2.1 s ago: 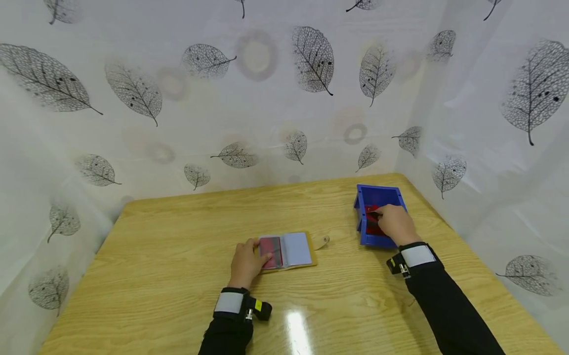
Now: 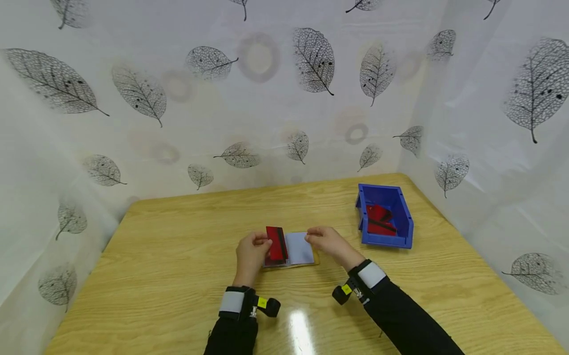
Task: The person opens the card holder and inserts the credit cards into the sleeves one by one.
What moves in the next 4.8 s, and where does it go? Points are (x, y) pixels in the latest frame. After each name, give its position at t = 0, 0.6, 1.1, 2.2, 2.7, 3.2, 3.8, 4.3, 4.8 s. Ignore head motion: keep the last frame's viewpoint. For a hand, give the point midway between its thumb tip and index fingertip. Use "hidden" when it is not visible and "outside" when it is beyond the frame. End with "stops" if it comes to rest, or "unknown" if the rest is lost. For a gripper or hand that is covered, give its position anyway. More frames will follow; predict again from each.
red card with black stripe: (276, 244) (279, 246) (282, 247) (301, 247) (302, 246) (297, 239) (287, 245) (277, 251) (277, 251)
left hand: (269, 240) (272, 242) (275, 243) (295, 250) (296, 250) (303, 246) (278, 245) (262, 251) (261, 250)
right hand: (307, 234) (308, 238) (307, 240) (307, 239) (313, 233) (306, 232) (312, 232) (343, 210) (372, 211)

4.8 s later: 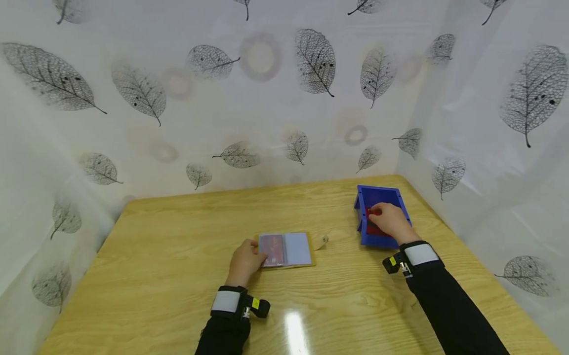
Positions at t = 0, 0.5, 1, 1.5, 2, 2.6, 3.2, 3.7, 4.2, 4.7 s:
red card with black stripe: hidden (374, 215) (373, 215) (376, 203) (328, 214) (303, 245) (304, 245) (300, 246) (299, 248) (286, 249)
left hand: (261, 250) (270, 253) stops
right hand: (370, 212) (373, 230) (373, 227) (378, 203) (325, 216) (303, 248) (302, 248) (296, 249) (300, 243) (294, 244)

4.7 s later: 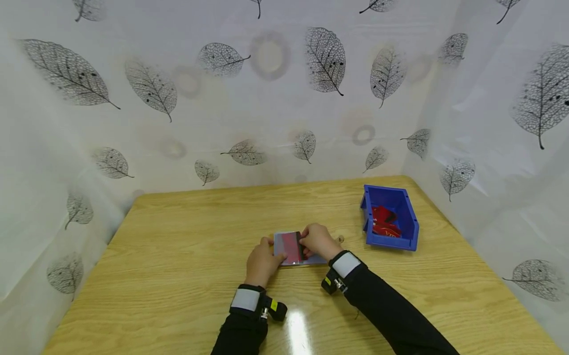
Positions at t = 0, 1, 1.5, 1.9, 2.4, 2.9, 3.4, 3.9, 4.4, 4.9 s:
yellow card holder with clear sleeves: (298, 249) (296, 248) (297, 249) (298, 246) (298, 246) (298, 246) (298, 247) (299, 248) (300, 247) (309, 256)
red card with black stripe: (387, 229) (387, 229) (387, 229) (387, 229) (380, 218) (379, 216) (380, 214) (385, 198) (338, 203) (305, 228)
left hand: (278, 250) (278, 248) (278, 249) (278, 249) (278, 249) (278, 249) (278, 249) (278, 249) (282, 240) (301, 224)
right hand: (300, 241) (289, 240) (293, 240) (341, 204) (380, 229) (380, 228) (381, 220) (384, 198) (328, 206) (305, 222)

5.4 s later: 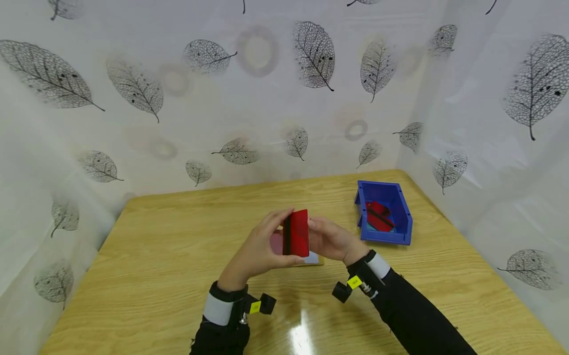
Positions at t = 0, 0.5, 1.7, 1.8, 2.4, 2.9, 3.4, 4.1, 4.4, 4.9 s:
yellow card holder with clear sleeves: (304, 259) (295, 250) (298, 248) (298, 247) (296, 247) (293, 246) stops
red card with black stripe: (296, 234) (285, 246) (295, 246) (298, 246) (307, 245) stops
left hand: (298, 233) (286, 245) (294, 254) (298, 252) (299, 236) (297, 255) (299, 255) stops
right hand: (296, 224) (301, 241) (305, 245) stops

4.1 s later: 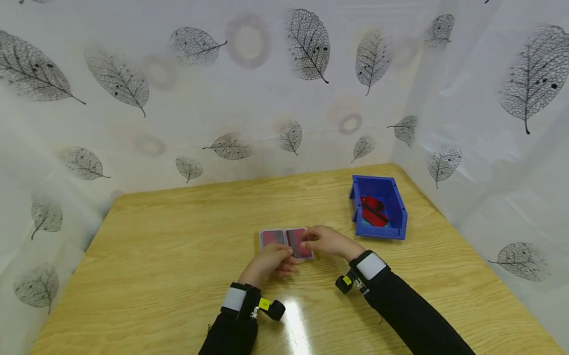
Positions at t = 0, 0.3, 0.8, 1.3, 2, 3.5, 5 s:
red card with black stripe: (300, 244) (300, 243) (299, 242) (298, 240) (299, 244) (298, 243) (274, 244)
left hand: (293, 252) (294, 254) (297, 252) (304, 246) (276, 239) (273, 247) (267, 242)
right hand: (301, 243) (301, 244) (301, 244) (303, 243) (300, 242) (297, 237) (318, 204)

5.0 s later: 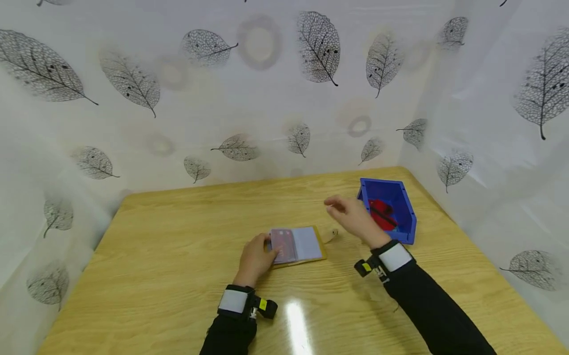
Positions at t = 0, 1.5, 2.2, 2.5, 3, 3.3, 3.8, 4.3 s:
red VIP card with gold lettering: hidden (355, 186) (306, 236) (308, 237) (304, 242) (300, 244) (285, 244) (274, 246)
right hand: (326, 207) (357, 184) (311, 229) (311, 230) (305, 236) (299, 236) (290, 234) (273, 237)

